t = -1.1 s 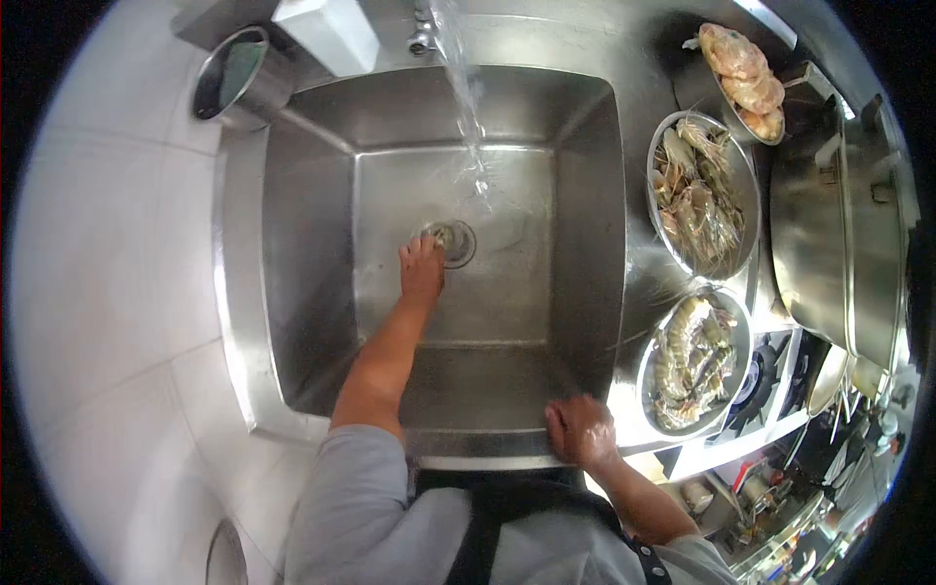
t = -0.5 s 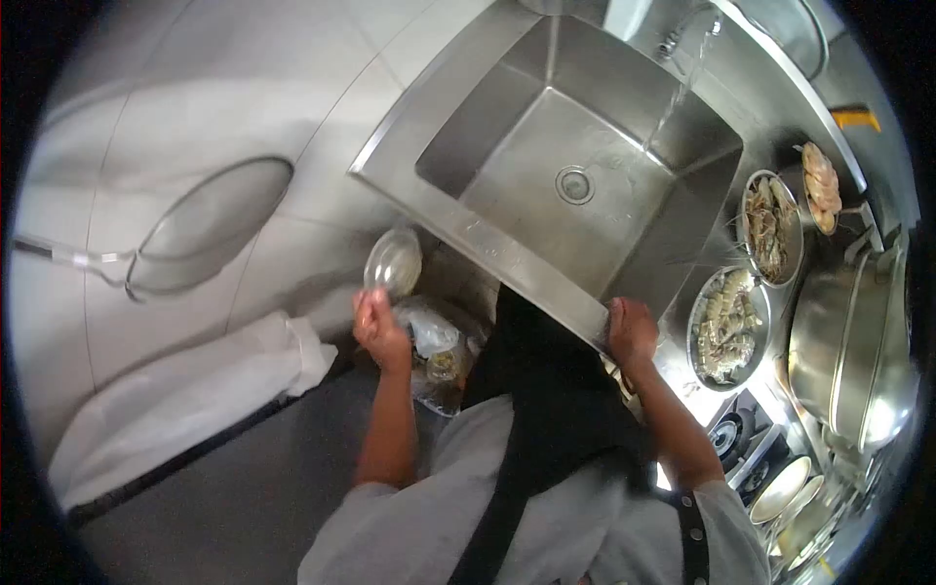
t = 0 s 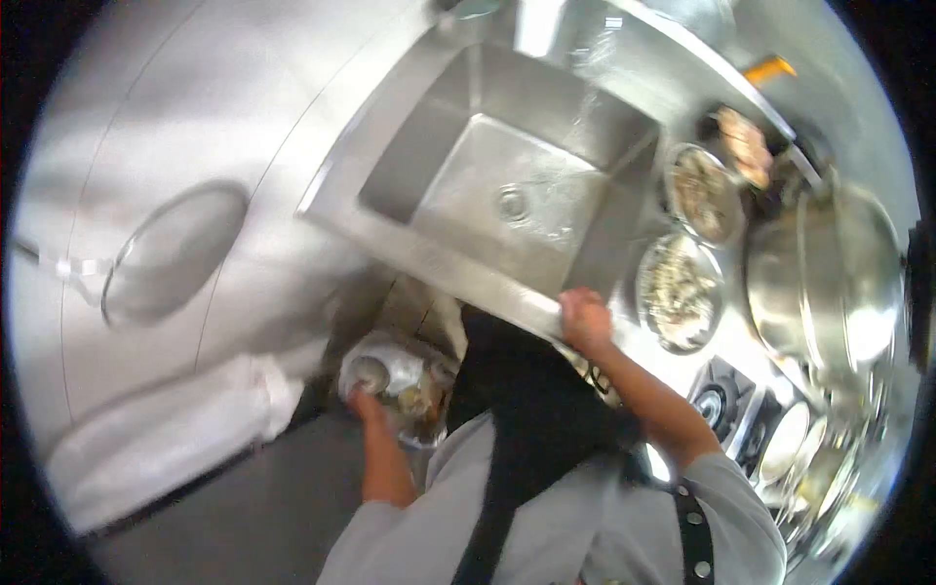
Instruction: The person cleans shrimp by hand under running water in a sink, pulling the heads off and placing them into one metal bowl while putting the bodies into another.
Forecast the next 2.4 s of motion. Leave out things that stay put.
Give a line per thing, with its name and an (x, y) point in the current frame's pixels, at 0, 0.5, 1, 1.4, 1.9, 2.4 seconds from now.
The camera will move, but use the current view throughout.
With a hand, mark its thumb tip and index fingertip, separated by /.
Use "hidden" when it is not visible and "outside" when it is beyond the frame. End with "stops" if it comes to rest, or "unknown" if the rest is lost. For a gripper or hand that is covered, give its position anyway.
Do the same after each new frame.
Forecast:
round metal drain strainer: (367, 376) (518, 183) (529, 197) (544, 190) (574, 178) (627, 157)
metal bowl of shrimp bodies: (679, 292) (679, 292) (679, 292) (681, 297) (677, 317) (707, 287)
left hand: (365, 382)/(366, 379) (501, 191)/(496, 191) (519, 212)/(515, 209) (595, 196)/(593, 197) (659, 200)/(661, 191) (714, 335)/(747, 271)
right hand: (564, 296)/(568, 296) (672, 338)/(671, 334) (687, 378)/(684, 384) (668, 336)/(652, 333) (663, 362)/(655, 356) (691, 344)/(678, 335)

